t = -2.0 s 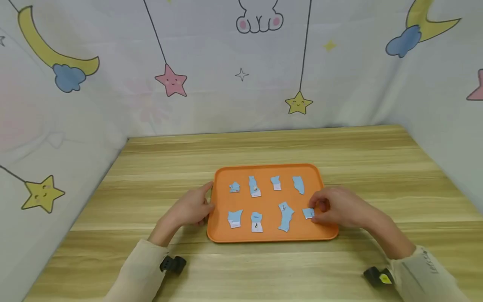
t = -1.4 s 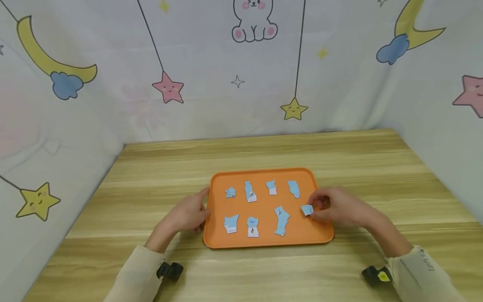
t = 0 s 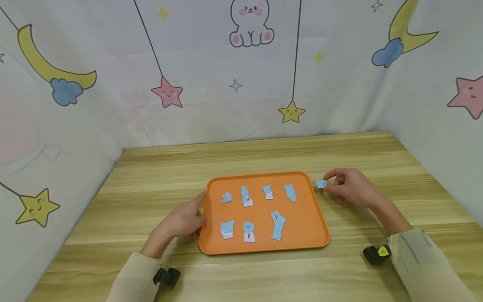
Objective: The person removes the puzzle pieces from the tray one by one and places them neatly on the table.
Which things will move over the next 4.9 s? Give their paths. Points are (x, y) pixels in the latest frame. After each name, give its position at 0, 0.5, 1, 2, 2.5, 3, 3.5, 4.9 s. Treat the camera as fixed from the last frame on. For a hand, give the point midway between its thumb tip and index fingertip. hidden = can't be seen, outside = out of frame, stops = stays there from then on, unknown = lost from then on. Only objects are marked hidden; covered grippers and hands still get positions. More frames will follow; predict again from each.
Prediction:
right hand: (318, 185) (315, 179) (315, 178) (314, 177) (310, 181) (294, 196) (281, 218) (276, 227)

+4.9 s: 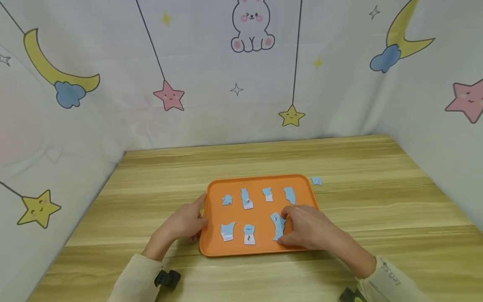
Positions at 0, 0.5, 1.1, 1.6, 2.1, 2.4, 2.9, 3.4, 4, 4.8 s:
long bent blue puzzle piece: (278, 226) (279, 224) (285, 216) (294, 205) (300, 199) (309, 193) (322, 189) (329, 184) (332, 181) (331, 180)
right hand: (276, 229) (277, 227) (282, 219) (290, 209) (297, 202) (305, 197) (317, 192) (324, 187) (327, 183) (326, 181)

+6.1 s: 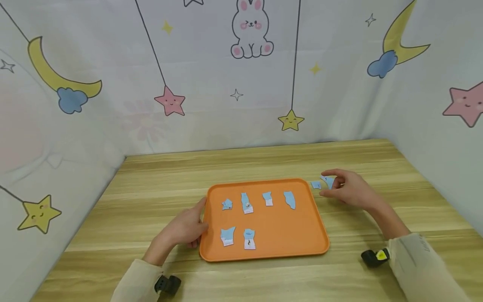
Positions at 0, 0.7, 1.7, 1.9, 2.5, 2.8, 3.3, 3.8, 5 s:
blue and white puzzle piece with black mark: (249, 239) (249, 239) (249, 239) (249, 239) (249, 239) (249, 239) (248, 239) (251, 229) (282, 204)
right hand: (315, 183) (287, 198) (258, 227) (254, 230) (249, 239) (249, 239) (248, 241) (251, 230) (282, 207)

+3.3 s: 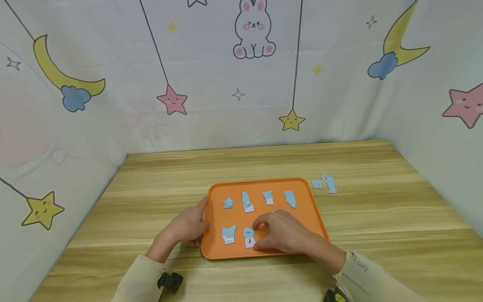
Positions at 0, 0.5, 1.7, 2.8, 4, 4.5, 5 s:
blue and white puzzle piece with black mark: (249, 237) (251, 228) (283, 203) (307, 188) (336, 180) (344, 182) (345, 182)
right hand: (249, 239) (252, 228) (283, 206) (306, 191) (334, 181) (341, 182) (342, 182)

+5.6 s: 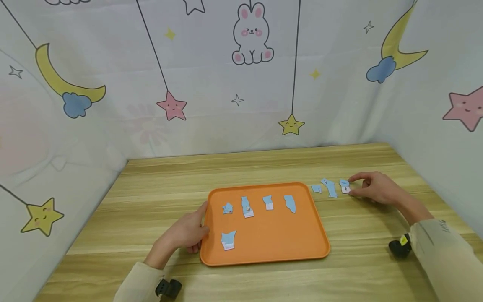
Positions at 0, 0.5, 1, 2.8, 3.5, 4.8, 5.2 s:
right hand: (342, 186) (341, 185) (322, 183) (250, 220) (234, 232) (226, 240) (228, 239)

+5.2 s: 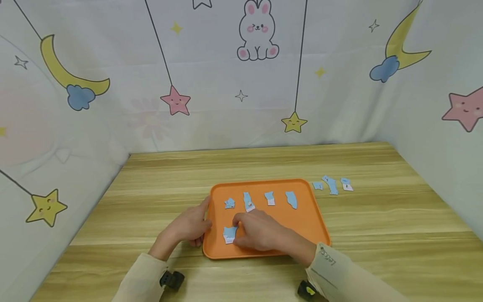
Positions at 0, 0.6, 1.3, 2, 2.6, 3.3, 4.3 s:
wide blue puzzle piece with pink-white edge: (230, 235) (238, 230) (265, 216) (276, 211) (299, 204) (334, 190) (359, 186)
right hand: (231, 233) (240, 227) (266, 216) (277, 212) (298, 204) (331, 192) (356, 186)

